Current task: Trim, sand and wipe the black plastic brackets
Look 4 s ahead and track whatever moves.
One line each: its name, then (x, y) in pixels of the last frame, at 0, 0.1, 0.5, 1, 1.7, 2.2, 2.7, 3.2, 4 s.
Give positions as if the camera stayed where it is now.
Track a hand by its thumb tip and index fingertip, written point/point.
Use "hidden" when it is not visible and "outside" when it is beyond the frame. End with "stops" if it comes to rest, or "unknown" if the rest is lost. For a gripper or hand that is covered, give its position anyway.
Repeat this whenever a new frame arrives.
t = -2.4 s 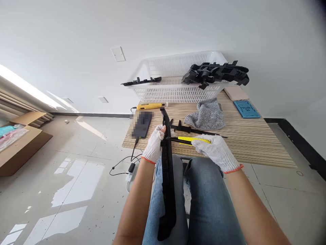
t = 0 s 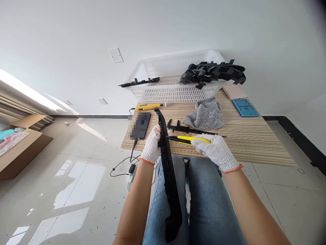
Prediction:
long black plastic bracket: (169, 174) (169, 174) (170, 175) (170, 175) (168, 175) (173, 176) (170, 176) (159, 175) (163, 176)
yellow utility knife: (190, 140) (189, 139) (191, 141) (190, 139) (191, 139) (192, 137) (197, 134) stops
left hand: (163, 122)/(162, 129) (163, 122)/(162, 130) (163, 124)/(162, 130) (162, 123)/(161, 129) (164, 124)/(164, 130) (174, 142)/(171, 131) (167, 126)/(170, 128) (166, 127)/(173, 134) (173, 128)/(165, 135)
right hand: (190, 140)/(190, 143) (190, 140)/(190, 142) (190, 142)/(190, 141) (190, 140)/(189, 141) (191, 140)/(190, 140) (192, 138)/(192, 138) (199, 134)/(205, 141) (197, 135)/(200, 139) (196, 134)/(193, 136)

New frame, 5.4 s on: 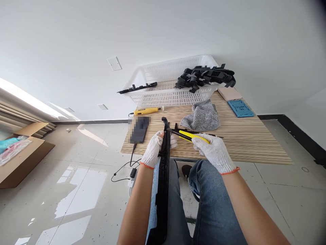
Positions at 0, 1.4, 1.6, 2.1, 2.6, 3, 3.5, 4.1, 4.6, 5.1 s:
long black plastic bracket: (164, 180) (168, 185) (167, 185) (166, 185) (165, 186) (162, 188) (156, 166) (156, 164) (159, 164) (159, 166)
yellow utility knife: (190, 136) (189, 139) (189, 139) (189, 138) (190, 138) (190, 137) (190, 138) (187, 136) (186, 134) (177, 132)
left hand: (168, 130)/(163, 139) (164, 128)/(163, 137) (163, 128)/(164, 137) (165, 130)/(164, 137) (166, 133)/(165, 135) (168, 138)/(165, 137) (159, 127)/(159, 129) (152, 116)/(153, 123) (160, 124)/(158, 124) (152, 121)/(158, 124)
right hand: (191, 138)/(190, 139) (190, 140)/(188, 140) (190, 140)/(188, 140) (190, 140)/(188, 140) (190, 139)/(189, 139) (190, 139)/(189, 139) (190, 139)/(188, 141) (189, 137)/(187, 140) (188, 134)/(188, 138) (176, 133)/(177, 136)

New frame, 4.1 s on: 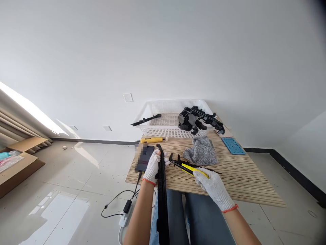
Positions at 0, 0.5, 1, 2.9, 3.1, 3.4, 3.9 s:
long black plastic bracket: (162, 197) (164, 197) (164, 200) (167, 202) (165, 202) (171, 199) (178, 198)
yellow utility knife: (192, 169) (190, 167) (182, 165) (182, 158) (183, 157) (184, 158) (185, 162)
left hand: (161, 148)/(160, 152) (168, 155)/(164, 154) (159, 151)/(164, 154) (161, 152)/(168, 164) (163, 151)/(167, 164) (150, 149)/(171, 155) (153, 148)/(172, 151)
right hand: (193, 171)/(191, 173) (192, 168)/(191, 171) (182, 165)/(181, 168) (185, 158)/(184, 161) (185, 159)/(184, 160) (184, 162)/(185, 154) (155, 182)/(156, 186)

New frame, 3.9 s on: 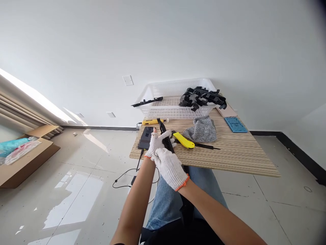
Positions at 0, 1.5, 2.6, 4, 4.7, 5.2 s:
long black plastic bracket: (176, 170) (173, 170) (167, 162) (162, 152) (153, 164) (169, 167)
grey cloth: (202, 130) (202, 130) (197, 128) (189, 123) stops
flat white and grey sanding block: hidden hidden hidden (213, 122) (164, 146) (184, 126)
left hand: (152, 128)/(171, 131) (155, 145)/(174, 137) (170, 166)/(174, 162) (159, 138)/(166, 143) (152, 154)/(156, 153) (169, 154)/(170, 151)
right hand: (155, 157)/(156, 160) (163, 163)/(171, 147) (196, 132)/(200, 123) (214, 124)/(219, 122) (164, 144)/(167, 143) (188, 120)/(184, 127)

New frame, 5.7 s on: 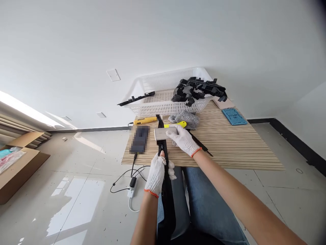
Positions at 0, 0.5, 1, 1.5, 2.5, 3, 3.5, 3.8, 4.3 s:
flat white and grey sanding block: (165, 133) (162, 133) (162, 131) (161, 131) (170, 126) (169, 127) (168, 129) (167, 130) (171, 128)
right hand: (167, 130)/(170, 125) (167, 129)/(169, 125) (168, 128)/(173, 120) (167, 129)/(165, 128) (177, 134)/(175, 134) unknown

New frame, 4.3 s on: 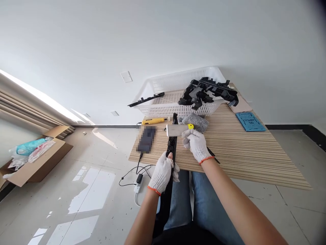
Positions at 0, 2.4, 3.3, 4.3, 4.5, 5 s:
long black plastic bracket: (169, 173) (169, 169) (169, 175) (172, 177) (174, 181) (173, 185)
flat white and grey sanding block: (177, 130) (178, 130) (181, 134) (189, 139) (177, 132) (173, 134)
right hand: (184, 139)/(182, 138) (183, 129)/(187, 139) (182, 129)/(186, 137) (192, 127)/(191, 131) (184, 125)/(184, 126) (178, 126)/(182, 127)

